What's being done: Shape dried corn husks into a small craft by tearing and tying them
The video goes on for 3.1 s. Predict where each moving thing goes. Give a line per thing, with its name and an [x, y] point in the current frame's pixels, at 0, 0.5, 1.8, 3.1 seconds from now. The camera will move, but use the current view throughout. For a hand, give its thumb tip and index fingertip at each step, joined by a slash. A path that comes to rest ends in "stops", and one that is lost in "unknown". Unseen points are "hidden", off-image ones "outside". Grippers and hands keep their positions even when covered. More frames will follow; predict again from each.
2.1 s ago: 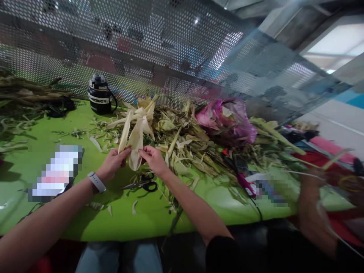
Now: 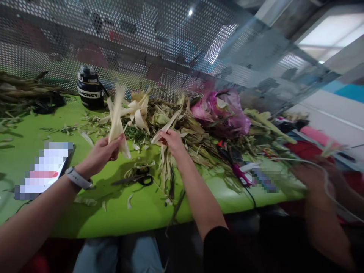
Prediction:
bunch of pale corn husk strips: [117, 123] [125, 134] [126, 142] [121, 136]
broad pale corn husk leaf: [166, 127] [140, 141] [130, 141] [124, 135]
left hand: [125, 140]/[121, 146] [128, 142]/[131, 145] [132, 155]/[137, 145] [127, 150]/[133, 142]
right hand: [158, 132]/[159, 135] [137, 145]/[137, 147] [132, 153]/[135, 149] [129, 158]/[128, 155]

